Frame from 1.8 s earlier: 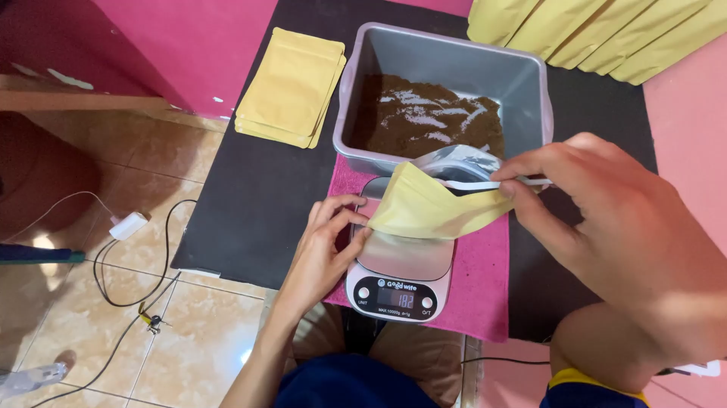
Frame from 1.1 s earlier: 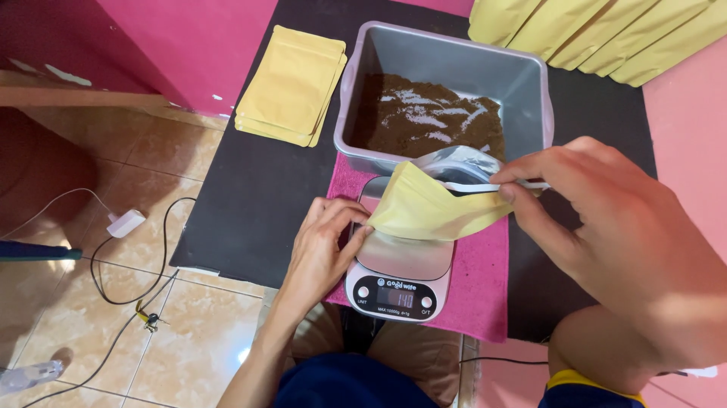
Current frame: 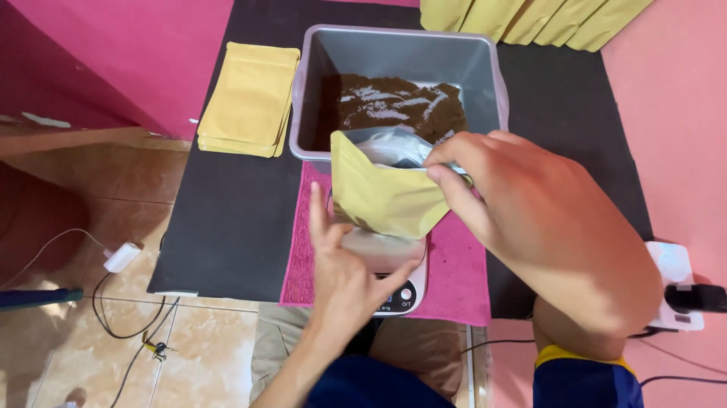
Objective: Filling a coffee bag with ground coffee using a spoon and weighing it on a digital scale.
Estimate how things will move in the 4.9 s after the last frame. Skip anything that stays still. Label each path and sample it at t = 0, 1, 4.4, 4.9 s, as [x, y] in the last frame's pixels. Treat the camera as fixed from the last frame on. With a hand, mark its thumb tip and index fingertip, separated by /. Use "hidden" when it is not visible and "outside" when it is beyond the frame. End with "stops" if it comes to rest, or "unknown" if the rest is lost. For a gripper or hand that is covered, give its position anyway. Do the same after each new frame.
white plastic spoon: [445, 169] [442, 171] [408, 161] [479, 166]
left hand: [419, 258]/[352, 226] [405, 268]/[349, 205] [388, 257]/[317, 140] [393, 254]/[323, 138]
right hand: [436, 180]/[442, 174] [419, 182]/[437, 173] [475, 146]/[433, 144] [547, 270]/[571, 156]

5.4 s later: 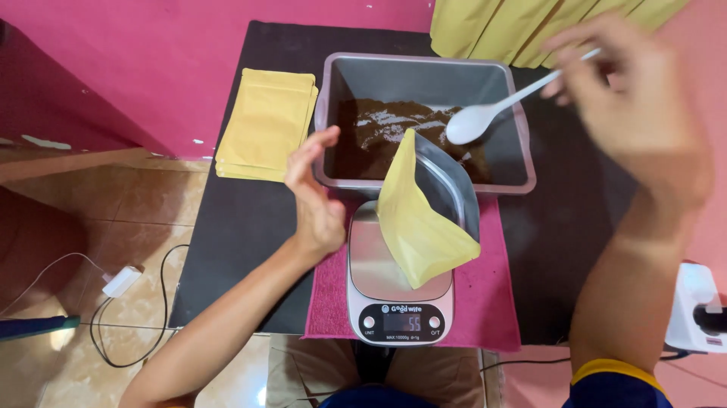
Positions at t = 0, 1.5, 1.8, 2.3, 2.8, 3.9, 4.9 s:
white plastic spoon: [509, 102] [406, 142] [388, 159] [394, 146] [434, 108] [461, 88] [517, 93]
left hand: [334, 202]/[318, 149] [328, 167]/[314, 128] [329, 165]/[318, 128] [330, 165]/[324, 123] [414, 306]/[357, 189] [433, 301]/[372, 188] [427, 285]/[371, 194]
right hand: [572, 47]/[556, 46] [433, 135]/[424, 140] [405, 148]/[400, 156] [402, 138]/[404, 142] [453, 96]/[447, 109] [490, 74]/[481, 86] [561, 79]/[549, 79]

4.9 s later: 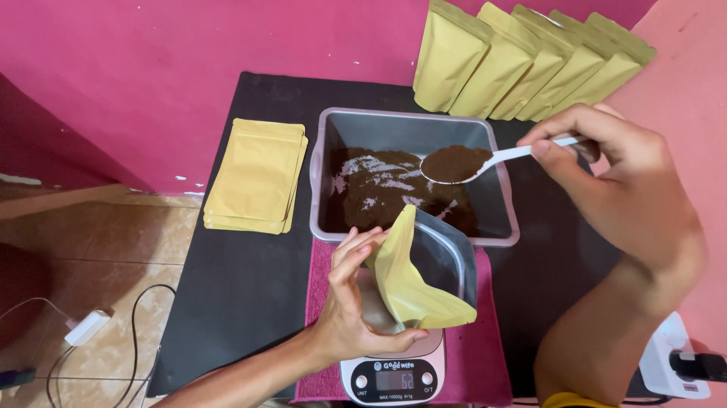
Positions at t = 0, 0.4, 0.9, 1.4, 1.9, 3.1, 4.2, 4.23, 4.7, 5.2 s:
white plastic spoon: [502, 156] [509, 188] [494, 220] [467, 238] [555, 169] [467, 184] [395, 183] [395, 180] [425, 156] [461, 149]
left hand: [425, 337]/[370, 250] [425, 336]/[367, 248] [424, 336]/[367, 248] [423, 337]/[367, 249] [425, 346]/[371, 246] [333, 215]/[309, 184] [322, 218]/[312, 186] [322, 218]/[312, 186] [350, 256]/[334, 209] [399, 337]/[357, 241]
right hand: [540, 147]/[530, 146] [546, 174]/[536, 169] [532, 209]/[520, 209] [517, 238]/[507, 235] [610, 167]/[600, 160] [495, 168]/[500, 177] [409, 181]/[401, 181] [412, 178]/[404, 177] [446, 153]/[439, 148] [503, 141]/[487, 142]

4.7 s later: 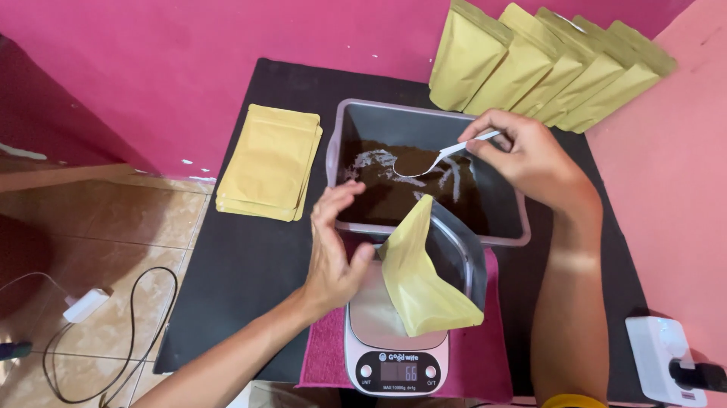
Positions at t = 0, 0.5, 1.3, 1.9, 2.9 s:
white plastic spoon: [445, 153] [484, 148] [541, 168] [534, 218] [496, 236]
left hand: [368, 247]/[353, 199] [414, 329]/[378, 232] [410, 325]/[381, 233] [423, 343]/[386, 239] [403, 316]/[386, 235]
right hand: [467, 151]/[460, 146] [528, 142]/[511, 142] [585, 154]/[575, 155] [580, 205]/[567, 201] [569, 243]/[540, 241]

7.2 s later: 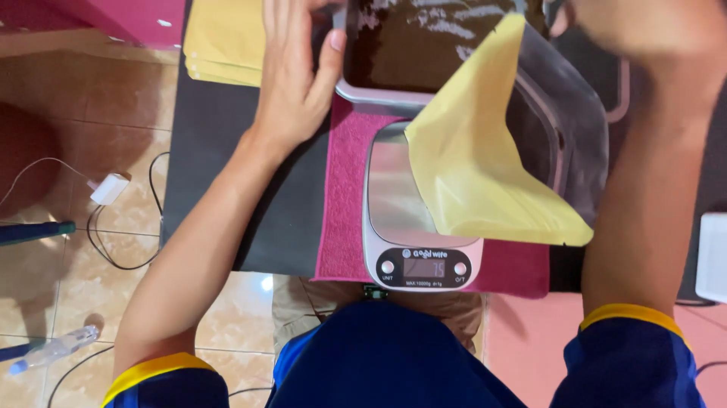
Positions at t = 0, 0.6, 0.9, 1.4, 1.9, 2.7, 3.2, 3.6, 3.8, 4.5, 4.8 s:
white plastic spoon: hidden [432, 66] [424, 54] outside outside outside outside outside outside [664, 107] [617, 125]
open yellow foil-lined coffee pouch: [500, 147] [500, 147] [500, 147] [500, 147] [500, 147] [497, 166] [495, 166] [487, 159] [486, 163] stops
left hand: [332, 29]/[338, 11] [332, 37]/[345, 7] [330, 35]/[346, 5] [331, 36]/[344, 8] [389, 144]/[374, 52] [481, 276]/[437, 128] [487, 263]/[439, 122] [472, 244]/[425, 122] stops
right hand: [620, 1]/[589, 30] [477, 47]/[443, 69] [444, 41]/[441, 46] outside outside outside outside outside outside outside [705, 152]/[684, 133]

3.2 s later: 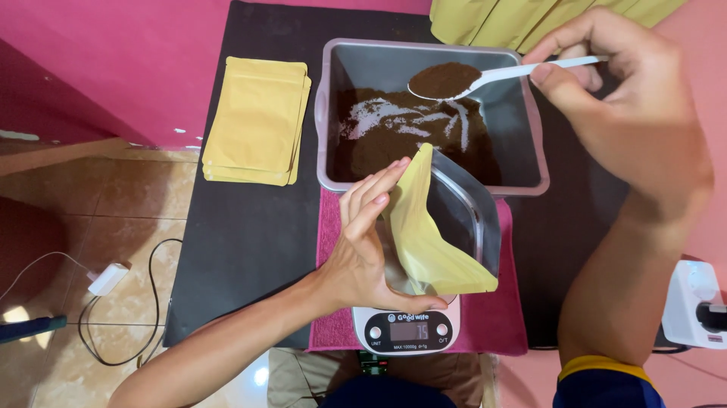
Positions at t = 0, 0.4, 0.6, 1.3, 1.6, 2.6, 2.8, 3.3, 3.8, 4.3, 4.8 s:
white plastic spoon: [493, 76] [509, 83] [532, 103] [536, 180] [513, 193] [548, 100] [517, 115] [473, 114] [490, 138] stops
left hand: [450, 307]/[389, 199] [437, 292]/[383, 199] [434, 292]/[382, 200] [435, 289]/[383, 201] [436, 289]/[385, 201] [350, 225]/[328, 159] [331, 158]/[318, 121] [328, 161]/[334, 139] [337, 177]/[338, 139] [336, 181]/[333, 132] [338, 179]/[317, 124]
right hand: [539, 63]/[538, 63] [564, 68]/[560, 69] [590, 88]/[587, 83] [601, 170]/[585, 159] [570, 207]/[554, 195] [616, 103]/[584, 104] [558, 106]/[538, 110] [508, 116]/[496, 114] [530, 142]/[516, 141] [529, 154]/[510, 150] [533, 154]/[513, 146]

